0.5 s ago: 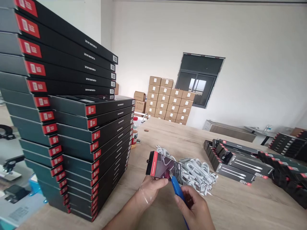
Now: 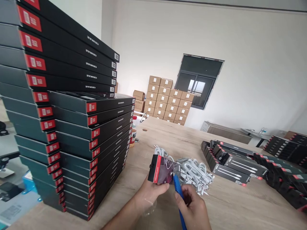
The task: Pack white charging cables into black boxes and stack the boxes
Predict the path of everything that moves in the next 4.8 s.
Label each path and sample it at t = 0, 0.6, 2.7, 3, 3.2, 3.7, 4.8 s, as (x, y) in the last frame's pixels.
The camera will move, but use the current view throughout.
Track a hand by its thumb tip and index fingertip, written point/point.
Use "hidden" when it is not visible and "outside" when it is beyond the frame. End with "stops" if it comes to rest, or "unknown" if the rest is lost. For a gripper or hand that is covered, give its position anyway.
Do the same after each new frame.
black cable box with red stripe: (162, 171) (164, 175) (171, 200) (172, 198) (173, 200) (172, 192) (178, 188)
blue utility knife: (178, 190) (189, 194) hidden outside stops
clear plastic wrap: hidden hidden hidden hidden (185, 194) (185, 191) (204, 193)
left hand: (170, 184)/(170, 179) (165, 170)/(169, 161) (170, 188)/(176, 186) (175, 185)/(183, 191) (180, 183)/(187, 189) (182, 179)/(182, 180) (169, 199)/(180, 170)
right hand: (175, 191)/(178, 195) (185, 192)/(188, 195) (229, 194)/(231, 197) (188, 173)/(181, 191) (194, 178)/(194, 196) (194, 177)/(190, 194) (204, 175)/(195, 177)

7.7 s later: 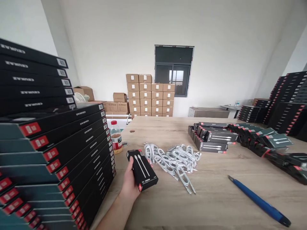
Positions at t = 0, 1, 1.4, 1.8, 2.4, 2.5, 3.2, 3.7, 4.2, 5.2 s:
black cable box with red stripe: (142, 169) (154, 162) (149, 173) (153, 173) (153, 173) (153, 174) (155, 174) (151, 174) (148, 176) (145, 182)
left hand: (137, 156)/(146, 156) (159, 168)/(152, 151) (157, 178)/(162, 161) (161, 182)/(168, 165) (162, 183)/(171, 167) (162, 184)/(172, 169) (163, 185)/(175, 170) (160, 181)/(169, 166) (161, 178)/(166, 163) (158, 180)/(163, 162)

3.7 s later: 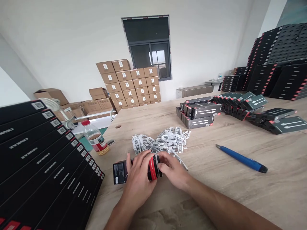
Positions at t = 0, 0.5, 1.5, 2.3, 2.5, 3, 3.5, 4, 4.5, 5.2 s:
black cable box with red stripe: (137, 170) (132, 174) (131, 181) (126, 190) (126, 190) (126, 190) (126, 190) (131, 185) (139, 174) (143, 174)
coiled white charging cable: hidden hidden (158, 162) (157, 160) (154, 166) (153, 169) (157, 165) (175, 139) hidden hidden
left hand: (149, 174)/(156, 156) (149, 170)/(151, 154) (147, 173)/(149, 154) (155, 167)/(153, 158) (153, 165)/(152, 171) (156, 167)/(155, 175) (156, 164)/(155, 160) (151, 179)/(150, 158) (155, 172)/(149, 147) (156, 175)/(153, 162)
right hand: (160, 166)/(156, 160) (165, 162)/(153, 161) (169, 155)/(165, 154) (166, 151)/(167, 153) (162, 157)/(163, 158) (158, 163)/(158, 163) (163, 155)/(164, 156) (178, 139)/(175, 136) (161, 155)/(157, 149) (160, 156)/(162, 165)

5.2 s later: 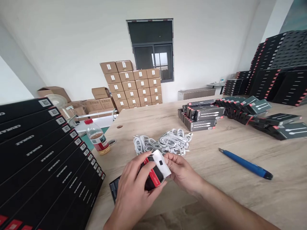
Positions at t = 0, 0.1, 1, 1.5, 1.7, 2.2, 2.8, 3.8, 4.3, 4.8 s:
black cable box with red stripe: (146, 175) (147, 174) (155, 171) (157, 176) (158, 178) (159, 178) (158, 179) (151, 165) outside outside
left hand: (159, 177)/(156, 164) (157, 174)/(151, 164) (142, 167)/(144, 162) (145, 176)/(149, 166) (144, 175)/(151, 172) (144, 175)/(150, 171) (142, 176)/(150, 172) (129, 162)/(134, 162) (140, 167)/(134, 162) (138, 170)/(136, 168)
right hand: (164, 158)/(165, 167) (164, 156)/(164, 165) (166, 171)/(161, 152) (168, 167)/(171, 159) (169, 166)/(165, 161) (168, 165)/(164, 164) (169, 169)/(161, 168) (159, 159)/(157, 145) outside outside

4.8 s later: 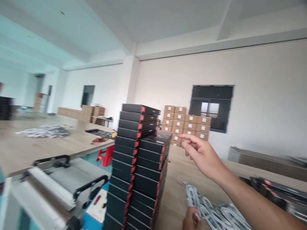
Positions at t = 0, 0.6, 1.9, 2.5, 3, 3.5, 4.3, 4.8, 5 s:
blue utility knife: outside outside outside (267, 214) (239, 226) outside (242, 227) (238, 229) (236, 229)
black cable box with red stripe: hidden (304, 203) outside (210, 213) (202, 208) (203, 209) (207, 211) (204, 209) (204, 209)
left hand: (202, 221)/(199, 216) (204, 219)/(210, 222) (220, 216)/outside (203, 201)/(212, 205) (193, 196)/(201, 197) (194, 198)/(204, 200) (198, 198)/(211, 207) (195, 196)/(207, 200) (194, 196)/(207, 200)
right hand: (182, 142)/(176, 139) outside/(306, 199) outside (268, 227)/(262, 215) outside/(228, 226) outside/(225, 227) outside/(229, 223) outside/(225, 226) outside/(225, 226)

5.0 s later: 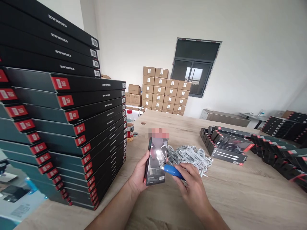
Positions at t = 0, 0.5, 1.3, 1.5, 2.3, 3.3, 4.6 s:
black cable box with red stripe: (157, 158) (158, 159) (163, 168) (164, 170) (164, 172) (164, 166) (162, 160)
left hand: (151, 150)/(163, 151) (151, 149)/(164, 151) (158, 153)/(167, 162) (159, 154)/(169, 165) (158, 155)/(169, 168) (158, 155)/(168, 162) (165, 156)/(167, 155)
right hand: (176, 175)/(173, 166) (176, 174)/(173, 166) (178, 173)/(176, 165) (177, 175)/(176, 166) (175, 175)/(176, 168) (180, 171)/(181, 163) (174, 167)/(175, 169)

